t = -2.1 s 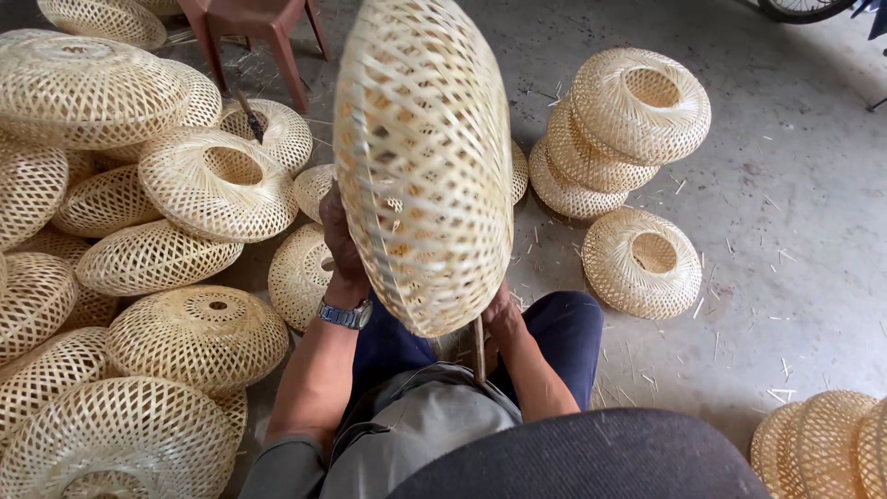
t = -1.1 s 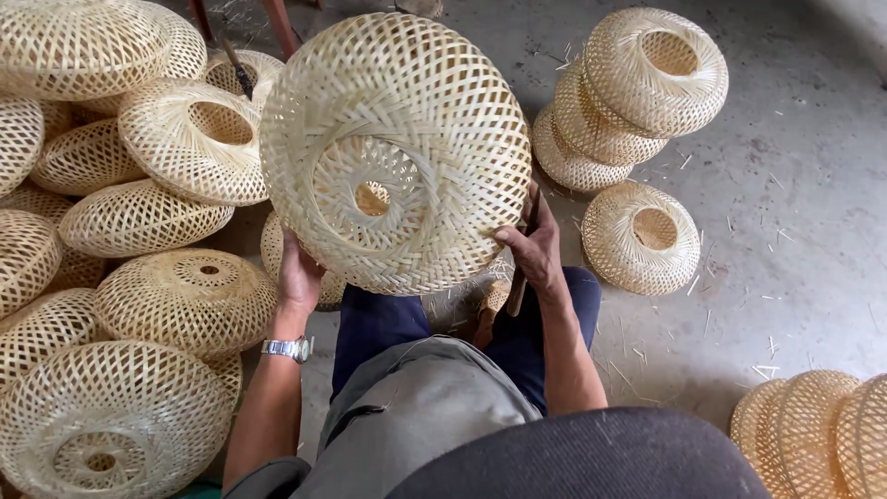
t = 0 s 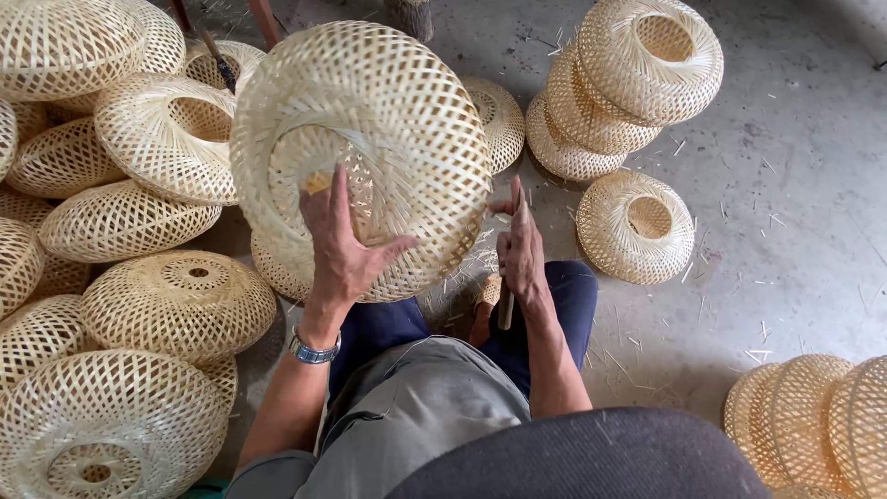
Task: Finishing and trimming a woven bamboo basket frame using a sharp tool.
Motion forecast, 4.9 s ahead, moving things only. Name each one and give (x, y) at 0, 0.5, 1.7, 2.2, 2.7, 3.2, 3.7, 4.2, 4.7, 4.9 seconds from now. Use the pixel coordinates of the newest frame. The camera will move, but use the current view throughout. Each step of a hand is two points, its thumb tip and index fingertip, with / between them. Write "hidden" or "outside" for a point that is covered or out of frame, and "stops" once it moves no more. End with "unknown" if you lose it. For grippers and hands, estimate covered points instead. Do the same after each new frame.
woven bamboo basket frame: (360, 159) (340, 134) (295, 119) (347, 124) (351, 123) (384, 149) (384, 137) (381, 131) (378, 126) (385, 135)
wooden-handled knife: (510, 270) (484, 254) hidden (520, 237) (493, 245) (520, 230) (551, 227) (528, 227) (509, 225) (512, 225)
left hand: (419, 248)/(339, 166) (407, 230)/(311, 169) (422, 231)/(344, 184) (405, 224)/(310, 163) (399, 227)/(311, 166) (382, 219)/(318, 137) (392, 210)/(332, 106) (389, 202)/(328, 100) (399, 209)/(332, 102) (395, 205)/(336, 103)
right hand: (523, 213)/(522, 179) (474, 246)/(490, 205) (438, 236)/(444, 193) (509, 222)/(538, 181) (472, 236)/(515, 181) (485, 227)/(487, 187) (493, 226)/(484, 193) (493, 223)/(489, 186) (463, 240)/(471, 192) (473, 240)/(477, 196)

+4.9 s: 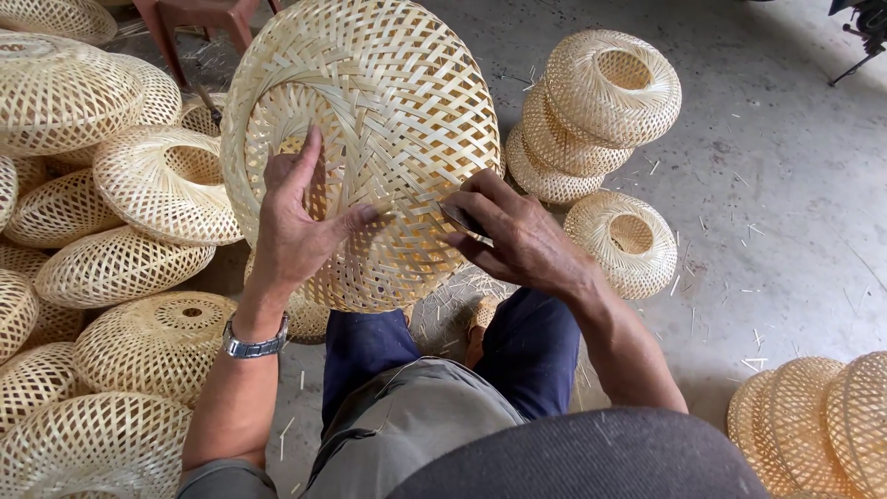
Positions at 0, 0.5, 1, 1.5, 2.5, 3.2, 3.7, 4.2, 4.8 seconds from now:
woven bamboo basket frame: (360, 152) (358, 147) (353, 136) (375, 133) (329, 115) (308, 108) (336, 134) (327, 132) (302, 103)
wooden-handled knife: (485, 229) (516, 227) (484, 235) (504, 260) hidden (536, 228) (535, 233) (506, 234) (470, 236)
left hand: (375, 218)/(314, 126) (379, 213)/(326, 118) (373, 208)/(318, 115) (369, 190)/(294, 113) (391, 201)/(291, 116) (395, 228)/(341, 119) (401, 241)/(357, 129) (400, 245)/(357, 135) (415, 232)/(370, 144)
right hand: (450, 245)/(450, 203) (460, 225)/(455, 201) (460, 237)/(459, 206) (470, 213)/(474, 191) (451, 216)/(468, 193) (450, 229)/(440, 159) (460, 230)/(425, 195) (595, 118)/(612, 73) (439, 226)/(457, 154)

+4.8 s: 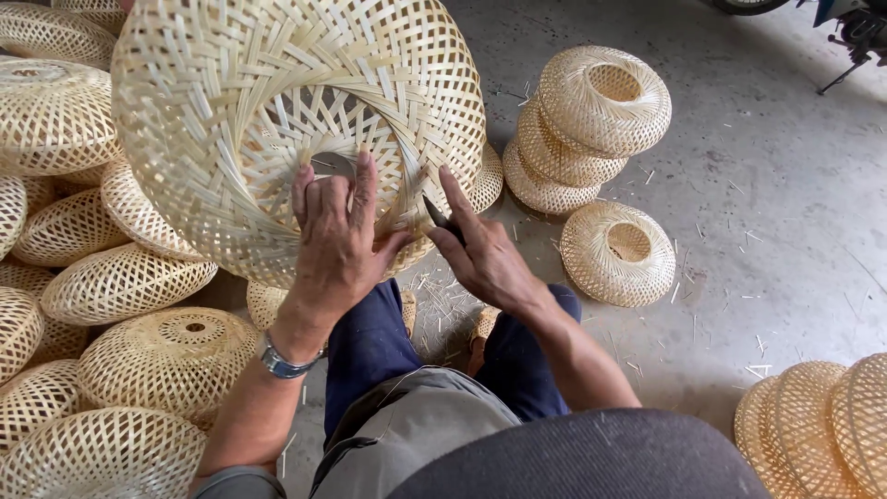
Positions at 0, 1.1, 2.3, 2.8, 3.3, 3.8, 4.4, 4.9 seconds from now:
woven bamboo basket frame: (299, 118) (285, 133) (287, 141) (285, 131) (297, 138) (319, 131) (373, 135) (351, 126)
wooden-handled knife: (464, 243) (505, 275) (497, 282) (443, 233) (481, 241) (513, 248) (488, 274) (503, 243)
left hand: (412, 240)/(365, 155) (412, 230)/(340, 164) (416, 233)/(343, 171) (423, 231)/(358, 172) (427, 234)/(365, 177) (407, 246)/(341, 173) (370, 177)/(300, 137) (349, 169)/(275, 124)
right hand: (433, 234)/(450, 164) (477, 186)/(485, 146) (478, 186)/(487, 146) (419, 220)/(439, 157) (422, 210)/(425, 166) (516, 163)/(506, 155) (446, 237)/(471, 189) (479, 223)/(482, 198)

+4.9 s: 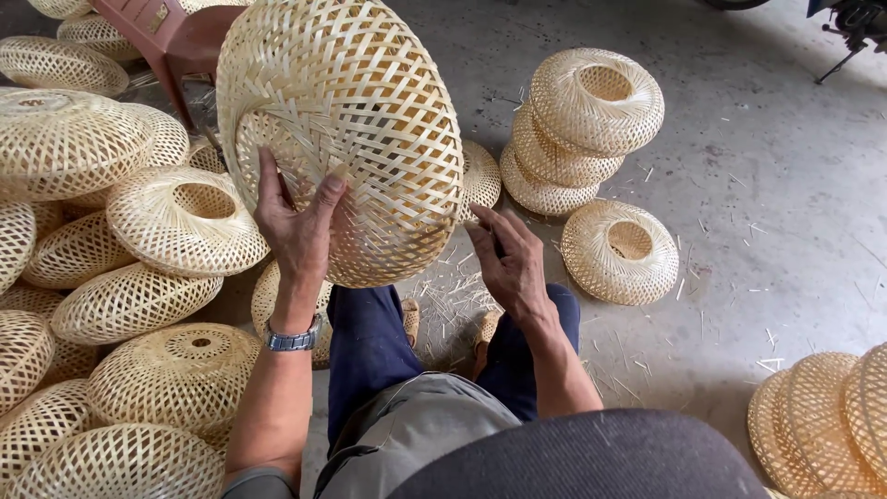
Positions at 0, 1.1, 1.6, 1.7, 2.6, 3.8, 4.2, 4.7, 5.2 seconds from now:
woven bamboo basket frame: (341, 139) (360, 147) (381, 129) (373, 125) (321, 101) (328, 112) (316, 92) (300, 105) (333, 119)
wooden-handled knife: (496, 247) (512, 225) (511, 252) (509, 254) (484, 251) (512, 238) (512, 242) (511, 247) (530, 244)
left hand: (339, 180)/(267, 140) (359, 144)/(339, 86) (341, 116)/(317, 84) (345, 120)/(330, 89) (365, 149)/(265, 95) (396, 165)/(336, 97) (400, 171)/(345, 95) (394, 175)/(338, 104) (401, 188)/(361, 106)
right hand: (471, 228)/(473, 203) (461, 227)/(451, 199) (481, 213)/(492, 181) (478, 215)/(488, 186) (444, 214)/(451, 179) (437, 221)/(424, 185) (504, 170)/(505, 137) (449, 233)/(454, 166) (443, 235)/(420, 190)

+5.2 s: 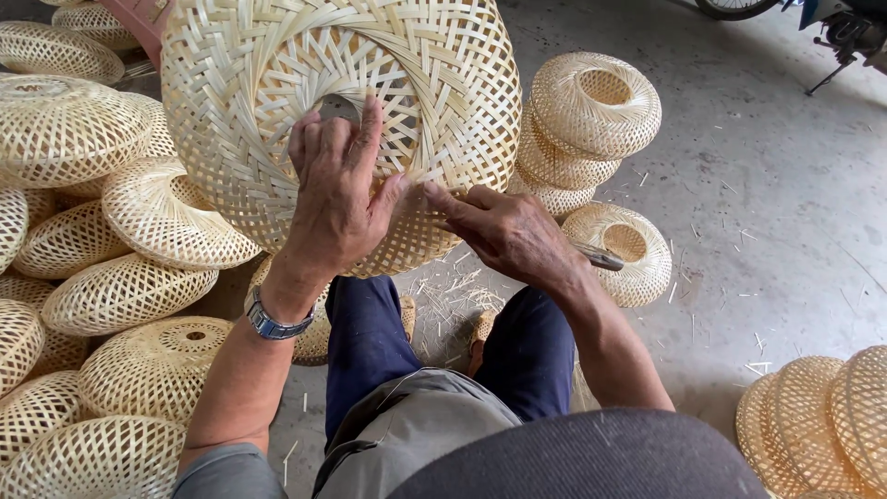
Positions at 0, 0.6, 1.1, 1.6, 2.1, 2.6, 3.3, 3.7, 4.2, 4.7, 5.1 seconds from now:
woven bamboo basket frame: (341, 108) (318, 111) (319, 108) (326, 111) (323, 107) (342, 119) (316, 117) (293, 99) (258, 90) (249, 98) (250, 104)
wooden-handled knife: (534, 238) (547, 246) (552, 234) (510, 220) (548, 232) (521, 253) (480, 247) (459, 245) (445, 263) (434, 273) (438, 256)
left hand: (406, 180)/(370, 96) (395, 171)/(345, 96) (399, 175)/(357, 93) (396, 176)/(349, 100) (397, 178)/(359, 96) (404, 182)/(359, 106) (381, 169)/(304, 135) (385, 175)/(292, 141) (388, 181)/(293, 156) (387, 180)/(292, 162) (379, 177)/(293, 151)
right hand: (447, 228)/(426, 182) (466, 214)/(465, 163) (453, 229)/(427, 184) (475, 206)/(468, 161) (456, 225)/(420, 191) (452, 240)/(426, 204) (453, 238)/(461, 202) (450, 242)/(469, 189) (418, 220)/(452, 162) (405, 206)/(423, 158) (416, 203)/(423, 164)

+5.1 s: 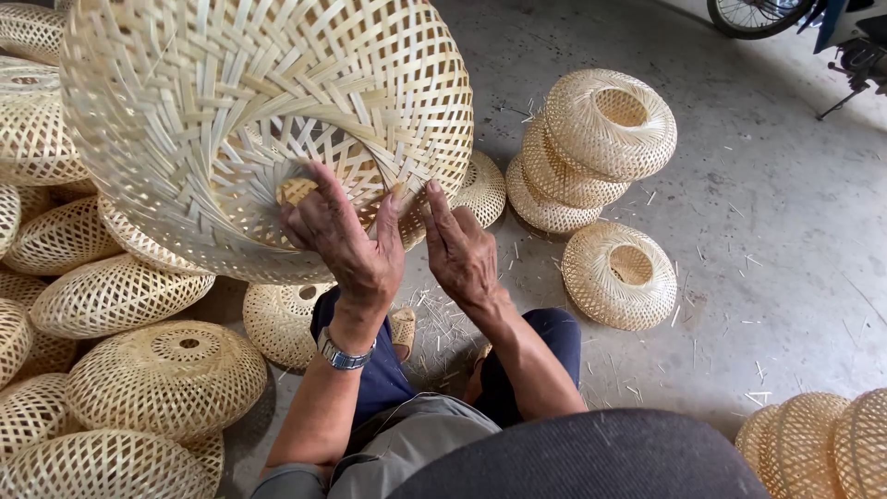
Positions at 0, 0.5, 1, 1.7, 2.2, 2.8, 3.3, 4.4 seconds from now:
woven bamboo basket frame: (268, 114) (271, 112) (262, 113) (335, 121) (356, 147) (330, 92) (368, 100) (358, 83)
wooden-handled knife: (450, 275) (457, 255) (463, 235) (567, 212) (548, 234) (571, 220) hidden (505, 232)
left hand: (395, 192)/(309, 164) (394, 185)/(302, 158) (374, 171)/(270, 129) (395, 176)/(365, 71) (402, 196)/(399, 107) (431, 164)/(415, 76) (439, 139)/(358, 88) (424, 150)/(333, 107)
right hand: (428, 218)/(438, 180) (425, 211)/(433, 168) (449, 224)/(460, 167) (463, 231)/(433, 164) (449, 256)/(415, 221) (464, 205)/(438, 180) (481, 149)/(490, 114) (488, 202)/(513, 157)

